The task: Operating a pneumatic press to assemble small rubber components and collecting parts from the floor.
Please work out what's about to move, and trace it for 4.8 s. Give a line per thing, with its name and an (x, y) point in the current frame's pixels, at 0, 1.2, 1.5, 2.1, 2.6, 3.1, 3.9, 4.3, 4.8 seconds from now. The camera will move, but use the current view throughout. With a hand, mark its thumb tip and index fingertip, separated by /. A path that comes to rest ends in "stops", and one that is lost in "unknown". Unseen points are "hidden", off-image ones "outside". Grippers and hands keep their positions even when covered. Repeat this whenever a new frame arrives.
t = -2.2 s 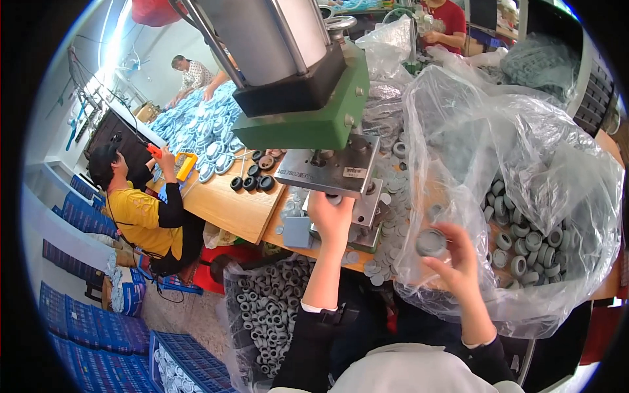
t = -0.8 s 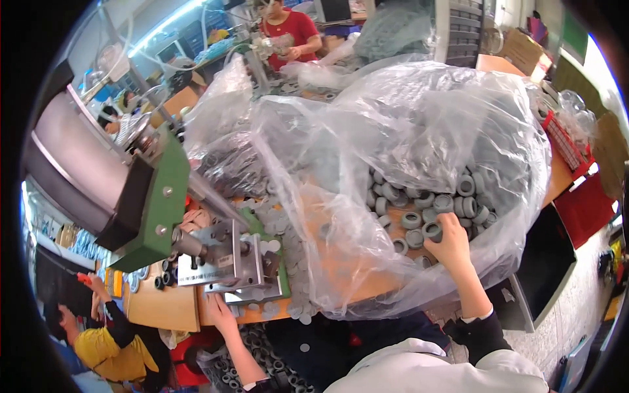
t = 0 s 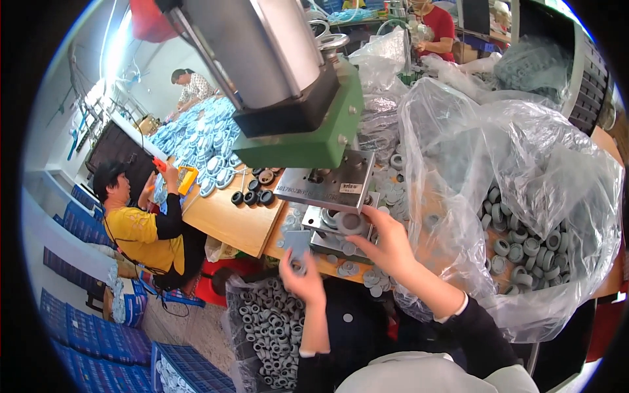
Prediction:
grey rubber ring: (350, 222) (333, 225) hidden hidden hidden hidden hidden hidden hidden
grey rubber ring: hidden (507, 240) (479, 231) (333, 222) (322, 219) (309, 241) (285, 281) hidden hidden
grey rubber ring: hidden hidden hidden hidden hidden (489, 260) (346, 228) (335, 216) (320, 225)
left hand: (307, 255)/(288, 252) (301, 232)/(296, 221) (345, 196)/(331, 189) (284, 304)/(267, 303) (298, 235)/(297, 231) (296, 237)/(292, 227) (294, 272)/(278, 269) (290, 255)/(279, 245) (298, 237)/(298, 230)
right hand: (351, 240)/(360, 210) (501, 243)/(513, 236) (473, 244)/(486, 218) (327, 228)/(336, 210) (406, 267)/(421, 226) (495, 271)/(499, 252) (347, 245)/(357, 215) (330, 226)/(339, 211) (481, 240)/(487, 229)

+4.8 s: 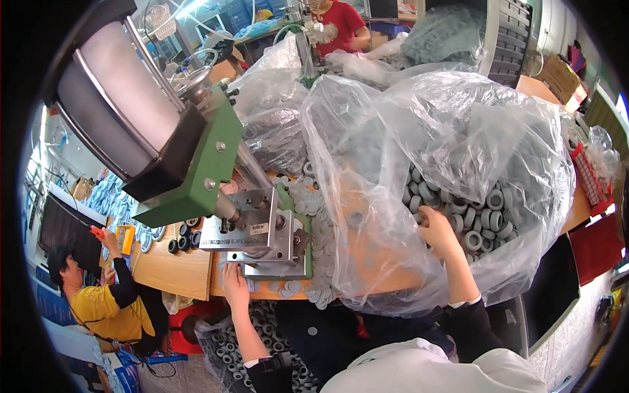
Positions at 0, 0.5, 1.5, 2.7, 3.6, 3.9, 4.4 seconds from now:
grey rubber ring: (420, 218) (435, 213) (259, 245) (245, 242) hidden hidden hidden
grey rubber ring: hidden hidden hidden (376, 232) (244, 256) (246, 255) (250, 252)
left hand: (238, 271)/(237, 264) (258, 237)/(245, 226) (241, 292)/(233, 283) (260, 225)/(245, 222) (235, 274)/(232, 269) (242, 269)/(239, 263) (259, 246)/(239, 237)
right hand: (418, 224)/(422, 211) (427, 220)/(437, 206) (267, 260)/(273, 231) (366, 256)/(375, 213) (329, 254)/(332, 220) (418, 213)/(418, 193) (420, 223)/(423, 202)

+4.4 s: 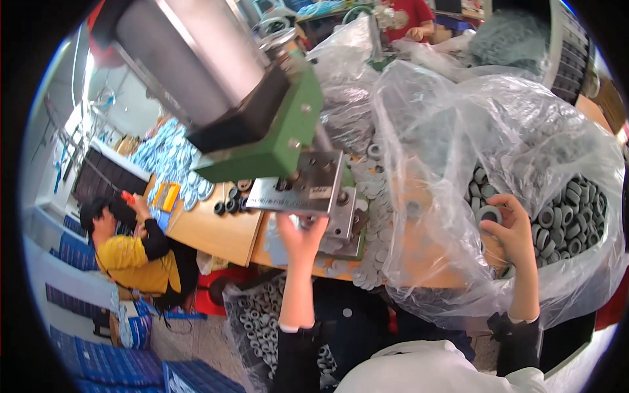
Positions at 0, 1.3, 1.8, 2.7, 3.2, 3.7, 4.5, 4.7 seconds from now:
grey rubber ring: (489, 216) (299, 220) hidden hidden hidden hidden hidden hidden
grey rubber ring: hidden hidden hidden (371, 234) (320, 215) (315, 224) (307, 238) hidden
grey rubber ring: hidden hidden hidden hidden hidden (494, 235) (343, 222) (313, 221)
left hand: (317, 216)/(298, 203) (286, 240)/(282, 231) (297, 234)/(286, 224) (285, 326)/(269, 332) (294, 239)/(289, 230) (285, 238)/(282, 229) (318, 231)/(298, 226) (281, 299)/(257, 304)
right hand: (483, 226)/(491, 204) (429, 236)/(445, 205) (481, 210)/(485, 193) (377, 249)/(382, 213) (323, 233)/(330, 205) (495, 246)/(499, 229) (347, 241)/(352, 202) (315, 230)/(320, 206)

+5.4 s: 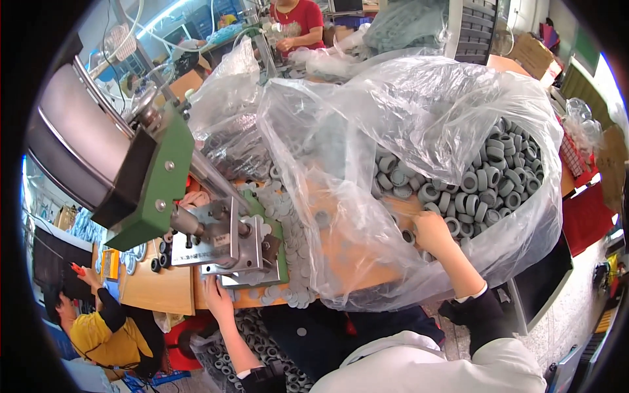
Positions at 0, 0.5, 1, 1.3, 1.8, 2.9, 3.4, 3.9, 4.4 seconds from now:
grey rubber ring: hidden (392, 214) (233, 254) (232, 252) hidden (225, 330) hidden hidden hidden
grey rubber ring: hidden hidden hidden hidden hidden (232, 260) (230, 258) (222, 261) (215, 264)
left hand: (218, 283)/(213, 276) (217, 251)/(200, 244) (233, 314)/(218, 318) (222, 306)/(204, 306) (216, 282)/(213, 277) (233, 322)/(214, 328) (225, 287)/(217, 278) (207, 285)/(200, 277) (221, 248)/(209, 250)
right hand: (419, 237)/(414, 222) (390, 234)/(389, 203) (242, 272)/(238, 241) (237, 267)/(236, 244) (473, 202)/(492, 177) (246, 275)/(240, 247) (272, 275)/(262, 237) (483, 195)/(496, 182) (473, 193)/(484, 166)

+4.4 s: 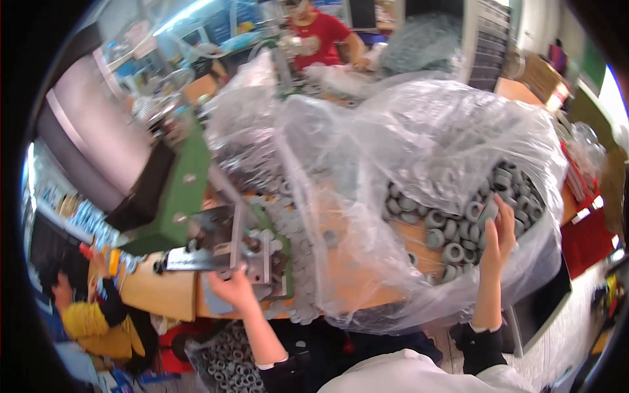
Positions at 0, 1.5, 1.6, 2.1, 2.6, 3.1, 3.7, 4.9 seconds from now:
grey rubber ring: (488, 214) hidden hidden (243, 285) hidden hidden hidden hidden
grey rubber ring: hidden hidden hidden (350, 234) (258, 254) (240, 269) hidden hidden
grey rubber ring: hidden hidden hidden hidden hidden hidden (413, 212) (239, 268)
left hand: (231, 257)/(218, 258) (230, 292)/(207, 282) (236, 284)/(214, 275) (250, 280)/(228, 283) (232, 369)/(221, 374) (220, 292)/(217, 286) (235, 264)/(218, 254) (222, 291)/(218, 284)
right hand: (481, 223)/(494, 197) (413, 203)/(414, 196) (411, 206)/(414, 196) (336, 265)/(328, 238) (241, 277)/(247, 258) (366, 242)/(370, 222) (416, 223)/(417, 209) (301, 281)/(304, 240)

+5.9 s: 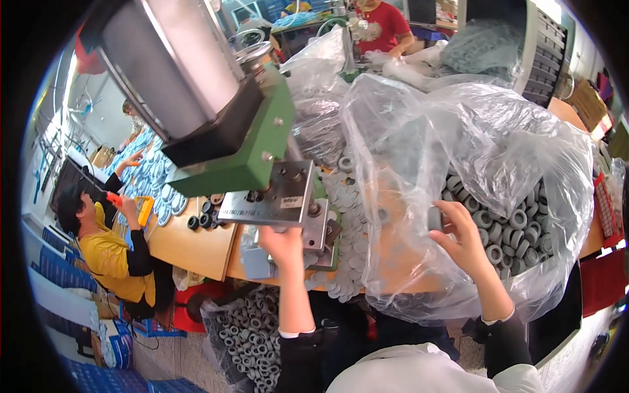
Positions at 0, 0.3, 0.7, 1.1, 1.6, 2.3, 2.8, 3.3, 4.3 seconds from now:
grey rubber ring: (279, 229) (256, 295) hidden hidden hidden hidden hidden hidden hidden
grey rubber ring: (377, 233) (312, 242) (287, 236) (273, 246) hidden hidden hidden hidden hidden
grey rubber ring: hidden hidden hidden (446, 221) (450, 223) (287, 242) (281, 244) (281, 244) hidden
left hand: (296, 212)/(282, 207) (262, 289)/(243, 290) (247, 284)/(233, 278) (255, 260)/(253, 256) (275, 232)/(253, 219) (243, 321)/(219, 322) (257, 260)/(256, 255) (267, 251)/(250, 239) (251, 271)/(241, 260)

